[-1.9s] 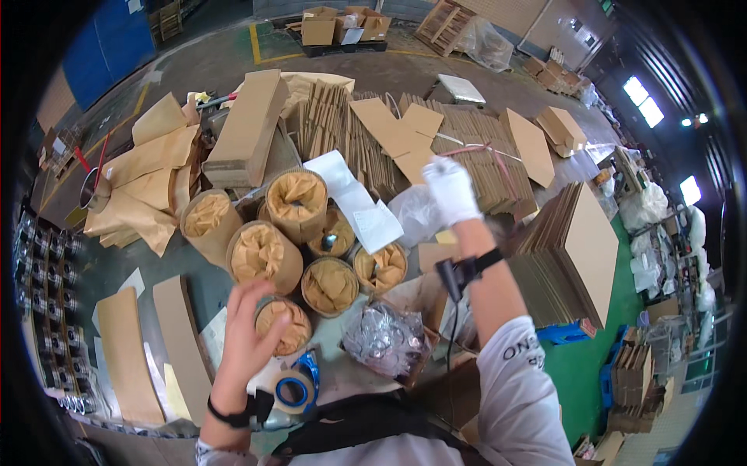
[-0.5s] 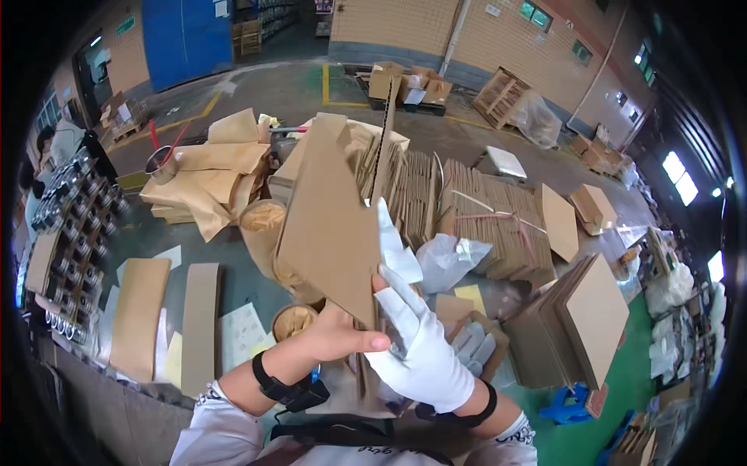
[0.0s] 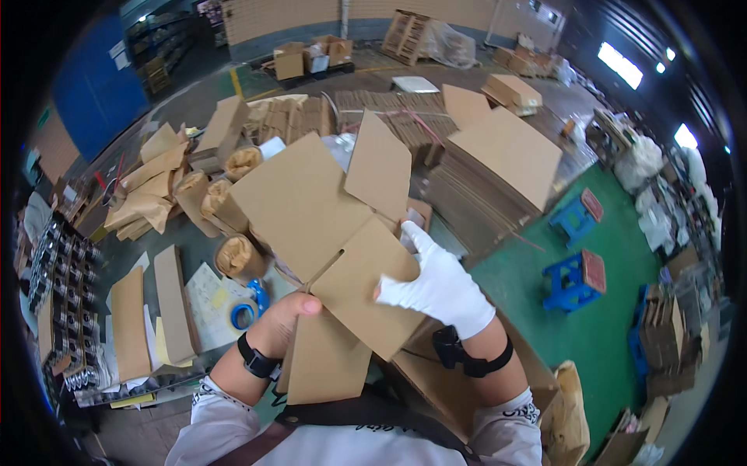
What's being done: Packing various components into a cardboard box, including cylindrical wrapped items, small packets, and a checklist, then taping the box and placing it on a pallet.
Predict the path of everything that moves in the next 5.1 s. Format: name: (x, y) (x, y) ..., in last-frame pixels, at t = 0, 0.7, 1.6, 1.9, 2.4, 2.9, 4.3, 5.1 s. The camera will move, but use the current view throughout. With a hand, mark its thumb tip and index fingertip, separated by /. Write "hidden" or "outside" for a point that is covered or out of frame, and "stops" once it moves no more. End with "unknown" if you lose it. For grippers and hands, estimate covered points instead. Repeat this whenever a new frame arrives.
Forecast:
slotted cardboard divider: (338, 250) (161, 109) (434, 339) (478, 357) (531, 373) (524, 381) (467, 372) (450, 358)
left hand: (315, 298)/(353, 284) (278, 270)/(305, 277) (363, 368)/(382, 329) (427, 400)/(431, 332) (509, 407)/(506, 359) (521, 403)/(519, 358) (427, 323)/(431, 306) (425, 378)/(431, 361)
right hand: (376, 285)/(405, 225) (195, 120)/(204, 121) (465, 388)/(494, 367) (501, 399)/(525, 378) (539, 409)/(566, 391) (529, 411)/(555, 392) (522, 441)/(531, 428) (472, 367)/(468, 364)

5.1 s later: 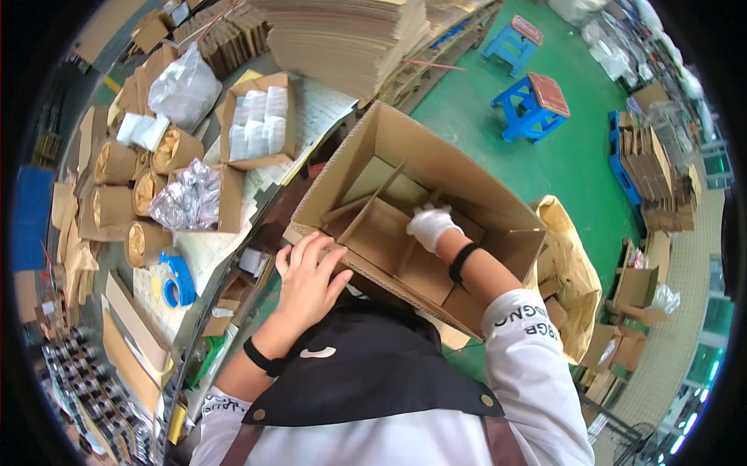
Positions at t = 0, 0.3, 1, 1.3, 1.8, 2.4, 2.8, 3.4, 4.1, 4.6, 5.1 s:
slotted cardboard divider: (397, 227) (403, 241) (402, 231) (407, 222) (414, 214) hidden hidden hidden (434, 203) stops
large open cardboard box: (414, 221) (400, 220) (430, 200) stops
brown paper-wrapped cylinder: (147, 243) (147, 243) (147, 243) (147, 243) (147, 243) (156, 236) (167, 230) (141, 251) (297, 151) (368, 183) (357, 192)
brown paper-wrapped cylinder: (112, 206) (112, 206) (112, 206) (112, 206) (112, 206) (112, 206) (123, 199) (194, 141) (402, 168) (457, 197) (454, 176)
left hand: (348, 274)/(344, 250) (337, 282)/(344, 253) (334, 282)/(341, 256) (341, 277)/(349, 249) (321, 276)/(317, 242) (177, 238)/(172, 236) (189, 222)/(178, 222) (146, 261)/(145, 266) (281, 227)/(271, 163) (351, 208)/(357, 202) (341, 232)/(347, 203)
right hand: (423, 231)/(420, 228) (449, 257)/(436, 253) (380, 214)/(385, 220) (388, 214)/(392, 213) (398, 208)/(400, 204) (137, 233)/(137, 229) (127, 213)/(128, 200) (222, 140)/(227, 118) (383, 163)/(400, 172) (456, 203)/(459, 211) (440, 211)/(450, 203)

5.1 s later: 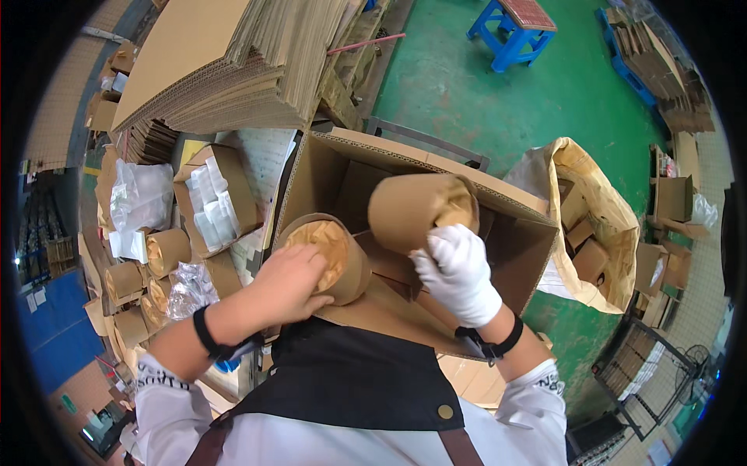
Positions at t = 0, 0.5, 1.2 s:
brown paper-wrapped cylinder: (324, 259) (281, 275) (342, 232)
brown paper-wrapped cylinder: (423, 212) (354, 185) (356, 183)
left hand: (324, 301)/(319, 272) (298, 317)/(272, 290) (347, 265)/(342, 242)
right hand: (418, 253)/(426, 245) (363, 202)/(363, 199) (387, 273)/(370, 268)

